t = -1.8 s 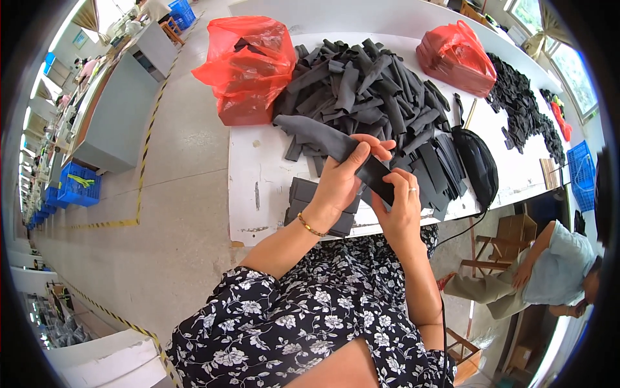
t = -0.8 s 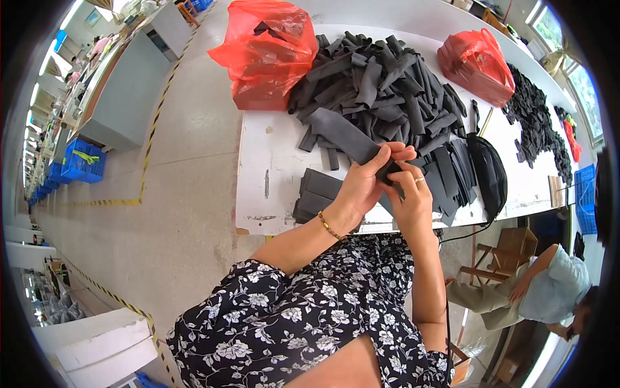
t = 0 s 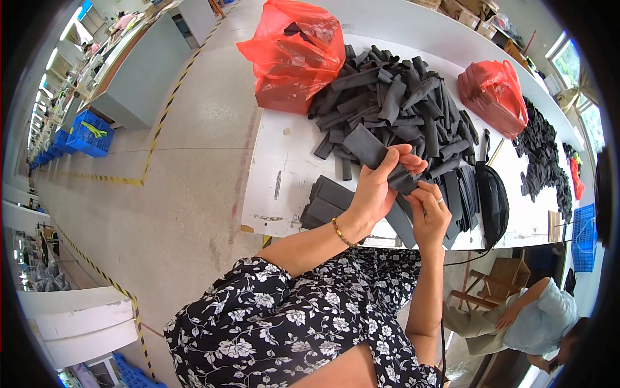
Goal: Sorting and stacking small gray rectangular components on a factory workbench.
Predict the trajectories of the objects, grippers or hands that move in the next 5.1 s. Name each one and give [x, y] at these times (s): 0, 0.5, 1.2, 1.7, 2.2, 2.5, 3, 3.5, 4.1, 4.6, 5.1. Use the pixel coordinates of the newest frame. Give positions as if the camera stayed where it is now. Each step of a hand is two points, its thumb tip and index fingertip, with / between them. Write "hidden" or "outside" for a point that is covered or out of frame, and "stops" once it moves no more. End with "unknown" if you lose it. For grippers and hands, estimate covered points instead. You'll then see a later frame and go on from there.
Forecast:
gray fabric sleeve: [378, 158] [372, 149] [375, 172] [351, 193] [358, 203] stops
gray fabric sleeve: hidden hidden hidden hidden hidden hidden [348, 83] [359, 126] [374, 145] [368, 140] [367, 145]
black rectangular insert: hidden hidden hidden hidden hidden hidden [430, 207] [402, 190] [412, 183] [408, 179] [397, 187]
left hand: [391, 148]/[407, 148] [374, 135]/[395, 129] [336, 146]/[342, 141] [322, 153]/[330, 155] [314, 131]/[311, 130] [346, 64]/[345, 62] [350, 90]/[350, 91] [364, 126]/[363, 129] [380, 139]/[385, 142] [394, 150]/[400, 137] [393, 154]/[407, 159]
right hand: [410, 195]/[414, 193] [417, 186]/[424, 182] [402, 195]/[412, 192] [389, 201]/[387, 204] [394, 222]/[404, 213] [393, 228]/[396, 221] [435, 207]/[438, 198] [395, 201]/[410, 187] [406, 191]/[415, 173] [397, 188]/[421, 161] [392, 197]/[403, 182]

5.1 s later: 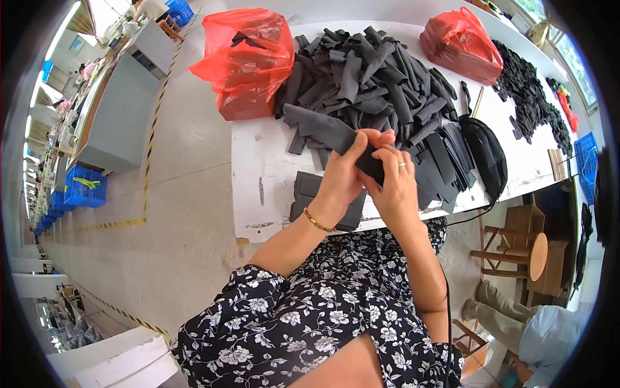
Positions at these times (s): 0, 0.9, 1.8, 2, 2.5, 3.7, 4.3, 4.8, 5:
gray fabric sleeve: [329, 131] [344, 138] [333, 138] [340, 138] [341, 153] [367, 164] [362, 164] [370, 157] [369, 157]
left hand: [358, 133]/[375, 134] [353, 126]/[369, 123] [329, 119]/[348, 111] [342, 123]/[364, 110] [304, 136]/[313, 130] [352, 148]/[358, 150] [356, 156]/[356, 167] [359, 159]/[361, 167] [361, 165]/[363, 170]
right hand: [370, 177]/[376, 159] [384, 175]/[388, 171] [396, 159]/[396, 163] [384, 153]/[382, 154] [375, 179]/[383, 171] [381, 179]/[375, 173] [379, 172]/[371, 172] [390, 170]/[379, 173] [389, 171]/[378, 174]

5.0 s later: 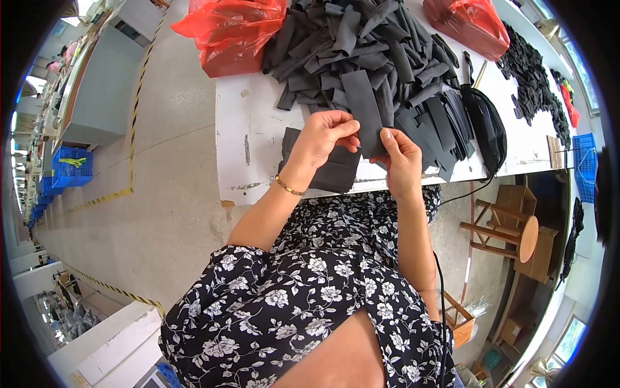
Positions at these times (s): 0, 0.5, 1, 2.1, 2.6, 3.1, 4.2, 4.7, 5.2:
stack of flat gray strips: [327, 167] [327, 167] [327, 167] [320, 171] [311, 181] [311, 186] [297, 154] [304, 159] [297, 150]
gray fabric sleeve: [365, 113] [356, 122] [317, 147] hidden hidden hidden hidden hidden hidden
left hand: [356, 121]/[358, 127] [336, 107]/[342, 112] [299, 153]/[287, 145] [332, 197]/[334, 184] [308, 195]/[314, 159] [307, 202]/[309, 168] [300, 181]/[279, 125] [303, 182]/[274, 124] [303, 174]/[273, 118]
right hand: [387, 129]/[374, 132] [382, 131]/[378, 133] [346, 143]/[348, 140] [332, 170]/[332, 154] [322, 197]/[326, 157] [325, 199]/[322, 162] [308, 184]/[308, 124] [272, 136]/[280, 107] [315, 169]/[301, 118]

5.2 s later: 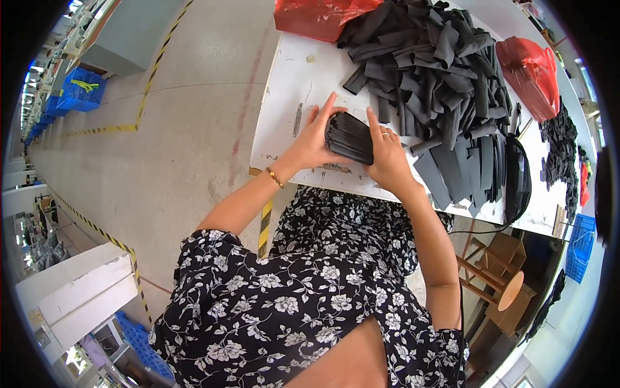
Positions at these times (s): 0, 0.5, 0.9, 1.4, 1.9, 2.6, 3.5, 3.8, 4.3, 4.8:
stack of flat gray strips: [353, 139] [375, 138] [377, 139] [368, 153] [373, 130] [346, 129] [306, 56] [320, 63] [307, 59] [307, 59]
left hand: [348, 166]/[339, 97] [378, 175]/[367, 115] [380, 176]/[363, 114] [380, 184]/[366, 114] [385, 166]/[364, 112] [343, 177]/[341, 110] [298, 75]/[307, 39] [299, 81]/[306, 37] [398, 111]/[398, 103] [459, 140]/[450, 143]
right hand: [361, 164]/[370, 109] [360, 168]/[385, 118] [463, 133]/[479, 72] [366, 118]/[379, 63] [390, 180]/[408, 121] [355, 165]/[367, 103] [314, 77]/[321, 38] [343, 96]/[348, 75] [475, 172]/[474, 167] [467, 136]/[472, 138]

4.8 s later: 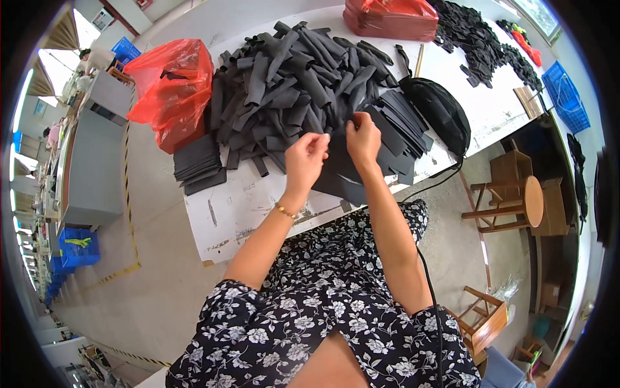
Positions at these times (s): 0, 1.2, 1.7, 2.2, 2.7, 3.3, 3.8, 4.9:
gray fabric sleeve: hidden [269, 182] [272, 183] [271, 185] [256, 192] [254, 197] [252, 198] [278, 211]
black rectangular insert: hidden [340, 174] [315, 197] [318, 190] [307, 202] hidden hidden hidden
left hand: [327, 136]/[326, 144] [267, 172]/[276, 173] [275, 173]/[281, 170] [288, 182]/[286, 167] [285, 178]/[302, 178] [268, 176]/[286, 169] [267, 177]/[285, 168] [235, 185]/[238, 177]
right hand: [348, 121]/[356, 117] [335, 187]/[345, 167] [327, 206]/[321, 190] [321, 201]/[315, 182] [309, 211]/[306, 196] [316, 199]/[314, 196] [310, 204]/[310, 197] [308, 208]/[313, 203]

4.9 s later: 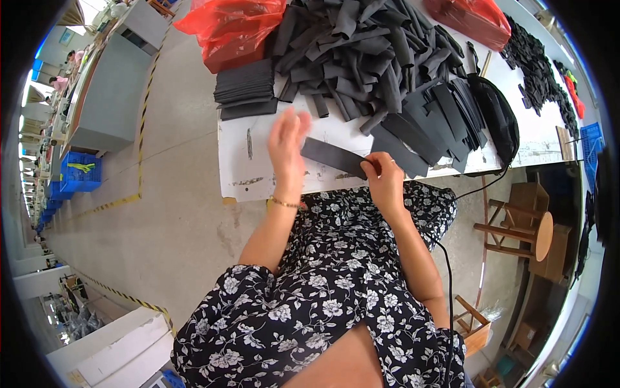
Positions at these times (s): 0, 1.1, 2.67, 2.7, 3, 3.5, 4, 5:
gray fabric sleeve: [335, 158] [311, 168] stops
gray fabric sleeve: hidden [327, 114] [325, 122] [325, 121] [328, 121] [333, 125] [332, 126] [327, 134]
black rectangular insert: [397, 151] [380, 152] [373, 158] [372, 158] hidden hidden hidden hidden
left hand: [292, 117]/[296, 110] [324, 109]/[328, 111] [357, 125]/[374, 128] [356, 125]/[374, 128] [361, 129]/[379, 129] [351, 121]/[370, 121] [354, 122]/[373, 121] [291, 116]/[301, 109]
right hand: [362, 165]/[367, 162] [376, 169]/[390, 154] [371, 170]/[380, 152] [369, 169]/[377, 151] [369, 163]/[373, 155] [375, 159]/[379, 156] [376, 156]/[379, 152] [372, 144]/[376, 140]

